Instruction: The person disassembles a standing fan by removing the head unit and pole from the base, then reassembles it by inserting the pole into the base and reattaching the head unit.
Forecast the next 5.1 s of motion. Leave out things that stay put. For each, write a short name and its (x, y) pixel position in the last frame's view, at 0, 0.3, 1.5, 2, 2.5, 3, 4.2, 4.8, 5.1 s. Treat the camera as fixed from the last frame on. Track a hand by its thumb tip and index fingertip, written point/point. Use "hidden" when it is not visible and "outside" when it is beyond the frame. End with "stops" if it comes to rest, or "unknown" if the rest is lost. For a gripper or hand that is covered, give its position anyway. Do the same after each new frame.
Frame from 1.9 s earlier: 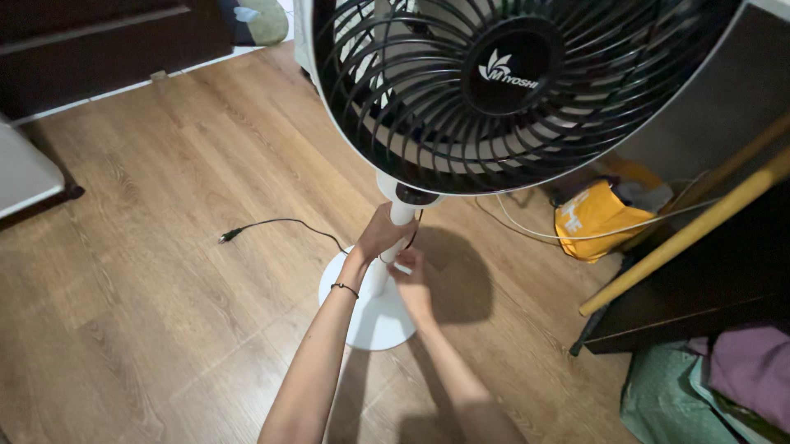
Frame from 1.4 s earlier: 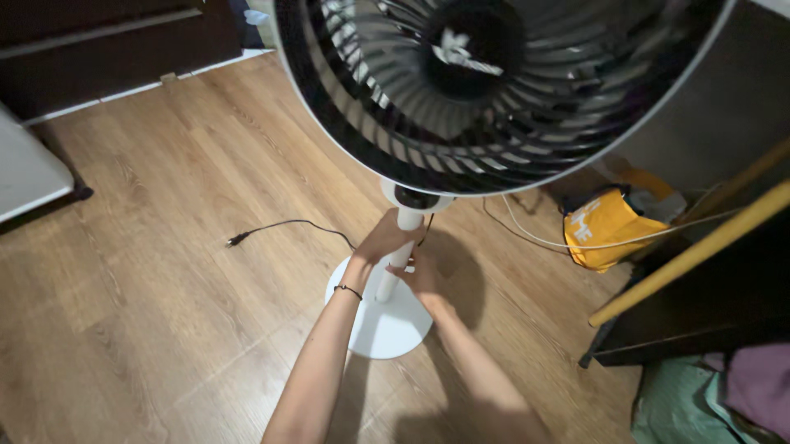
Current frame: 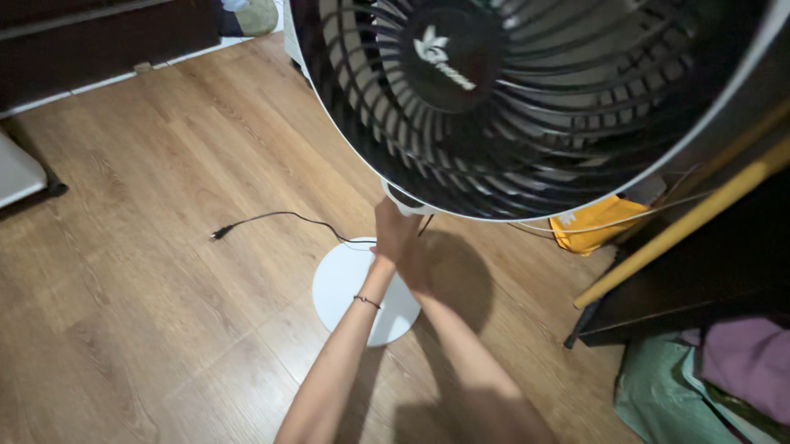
white standing fan with black grille: (451, 142) (453, 141) (431, 137) (430, 135) (434, 135) (435, 129) (431, 135) stops
black power cord with plug: (302, 217) (302, 217) (302, 217) (302, 217) (302, 217) (302, 217) (345, 265) (212, 248) (242, 275)
left hand: (431, 204)/(420, 192) (432, 209)/(428, 196) (421, 222)/(420, 198) (414, 206)/(414, 191) (422, 224)/(414, 192) (420, 218)/(415, 197) (352, 264)/(355, 272) (243, 211)/(233, 208) (279, 220)/(273, 217)
right hand: (378, 253)/(394, 230) (376, 255)/(392, 232) (384, 264)/(387, 244) (379, 256)/(392, 238) (379, 263)/(384, 248) stops

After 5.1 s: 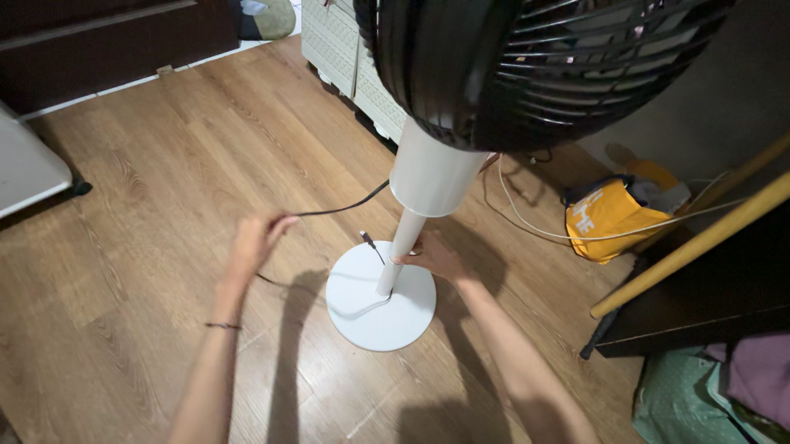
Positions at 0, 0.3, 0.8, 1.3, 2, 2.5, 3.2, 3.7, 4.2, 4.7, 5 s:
black power cord with plug: (259, 271) (293, 266) (316, 287) (329, 298) (304, 312) (238, 289) (295, 282) stops
left hand: (297, 218)/(290, 214) (348, 269)/(345, 266) (379, 317)/(378, 311) (372, 318)/(370, 312) (307, 311)/(313, 317) (251, 299)/(248, 295) (396, 280)/(392, 255) (441, 214)/(432, 194) (437, 221)/(429, 208) (433, 227)/(428, 215) (442, 208)/(436, 194)
right hand: (396, 260)/(402, 247) (397, 258)/(404, 242) (398, 260)/(404, 244) (398, 260)/(404, 243) (399, 257)/(405, 239) (397, 259)/(402, 243) (397, 259)/(407, 247) (404, 252)/(414, 234) (403, 262)/(409, 227) (391, 262)/(401, 238) (396, 260)/(407, 243)

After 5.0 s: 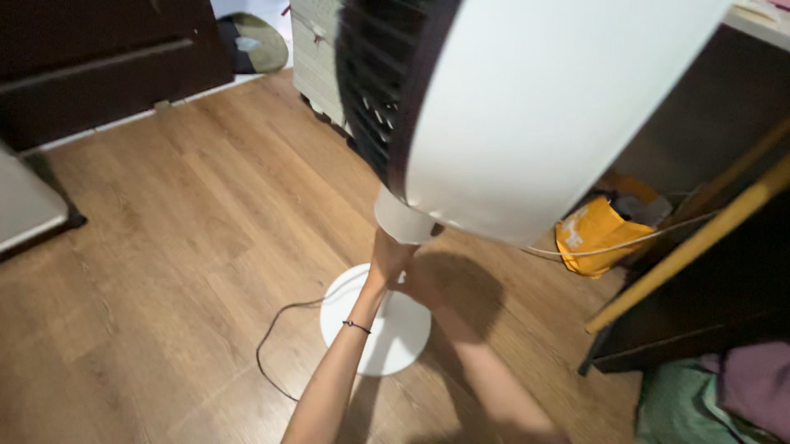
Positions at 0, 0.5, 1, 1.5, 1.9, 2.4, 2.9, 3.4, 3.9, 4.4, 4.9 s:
white standing fan with black grille: (438, 166) (434, 167) (432, 163) (436, 166) (437, 173) (438, 172) (436, 173) (451, 173) (457, 173) (471, 173) (444, 173)
round fan control knob: hidden hidden outside outside outside outside outside outside outside outside (319, 312)
left hand: (427, 234)/(420, 220) (420, 248)/(419, 222) (417, 232)/(406, 216) (418, 237)/(414, 220) (420, 240)/(413, 222) (421, 245)/(413, 219) (422, 251)/(418, 226) (338, 298)/(334, 289) outside (178, 430)/(153, 426) (356, 293)/(358, 268)
right hand: (386, 286)/(396, 268) (377, 282)/(389, 270) (383, 276)/(392, 256) (381, 280)/(392, 263) (383, 287)/(391, 268) (385, 287)/(394, 273) (383, 286)/(388, 271) (384, 285)/(390, 275) (377, 287)/(384, 278) (380, 286)/(387, 277) (397, 299)/(406, 274)

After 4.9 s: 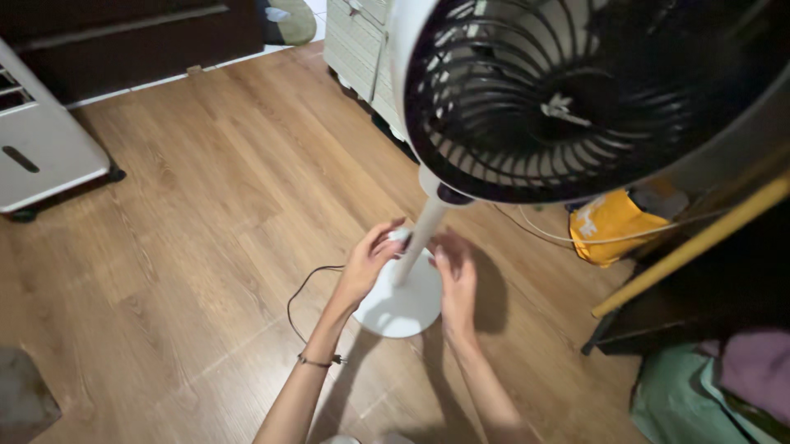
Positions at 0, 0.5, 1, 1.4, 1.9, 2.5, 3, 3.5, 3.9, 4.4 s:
round fan control knob: (399, 238) (517, 220) (501, 206) (507, 205) (510, 204) (494, 202) stops
left hand: (399, 246)/(401, 224) (449, 202)/(445, 193) (472, 209)/(461, 159) (471, 210)/(467, 169) (476, 208)/(475, 172) (471, 209)/(467, 153) (467, 213)/(459, 145) (466, 213)/(454, 144) (469, 212)/(455, 145) (472, 215)/(464, 152)
right hand: (438, 254)/(445, 234) (458, 221)/(485, 195) (456, 213)/(475, 186) (460, 213)/(480, 190) (465, 208)/(488, 188) (468, 212)/(480, 188) (465, 212)/(470, 194) (471, 211)/(466, 201) (467, 206)/(467, 192) (469, 211)/(468, 203)

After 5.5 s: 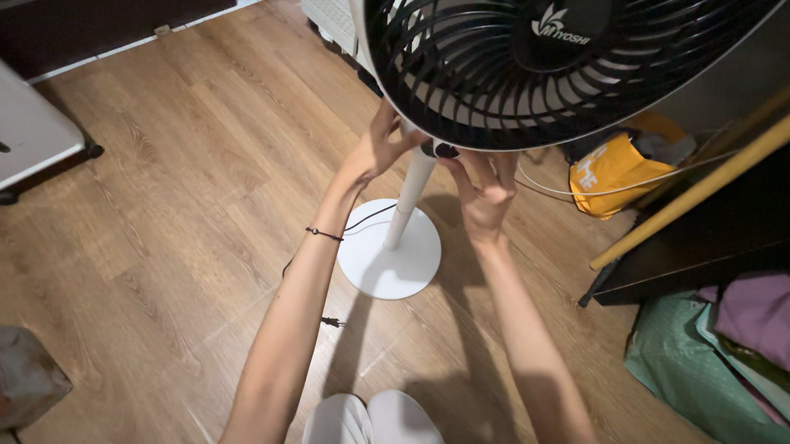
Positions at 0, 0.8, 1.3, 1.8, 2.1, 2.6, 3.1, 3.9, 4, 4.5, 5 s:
white standing fan with black grille: (488, 89) (481, 91) (463, 82) (456, 85) (461, 90) (451, 77) (443, 31) (428, 3) (428, 1) (439, 27) (452, 64)
round fan control knob: (446, 150) (442, 153) (434, 144) (436, 147) (438, 141) (431, 133) (428, 103) (417, 78) (419, 78) (421, 94) (430, 121)
left hand: (431, 140)/(415, 87) (449, 159)/(419, 88) (445, 150)/(417, 87) (443, 154)/(414, 85) (418, 131)/(419, 99) (426, 119)/(413, 77) (426, 78)/(404, 39) (384, 47)/(389, 44) (383, 48)/(392, 47) (384, 66)/(386, 53) (395, 93)/(403, 78)
right hand: (441, 159)/(452, 142) (449, 159)/(474, 124) (453, 145)/(468, 118) (466, 133)/(482, 102) (478, 123)/(482, 103) (475, 112)/(465, 95) (464, 73)/(462, 56) (463, 47)/(477, 35) (461, 49)/(459, 37) (457, 73)/(445, 60) (464, 98)/(449, 90)

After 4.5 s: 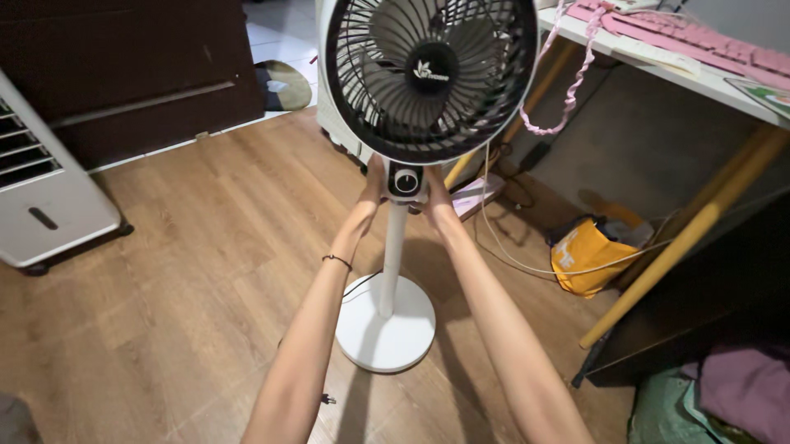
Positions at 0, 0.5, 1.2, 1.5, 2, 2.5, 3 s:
white standing fan with black grille: (417, 136) (428, 160) (443, 178) (441, 169) (436, 185) stops
round fan control knob: (406, 181) (414, 202) (425, 214) (424, 209) (413, 222) stops
left hand: (374, 162)/(378, 153) (383, 181)/(391, 170) (382, 194)/(388, 178) (392, 237)/(388, 209) (423, 223)/(420, 209) (422, 232)/(419, 222) (420, 222)/(419, 222)
right hand: (431, 166)/(424, 157) (437, 184)/(428, 179) (459, 197)/(439, 190) (427, 251)/(433, 232) (385, 262)/(395, 251) (384, 262)/(393, 253) (384, 264)/(395, 246)

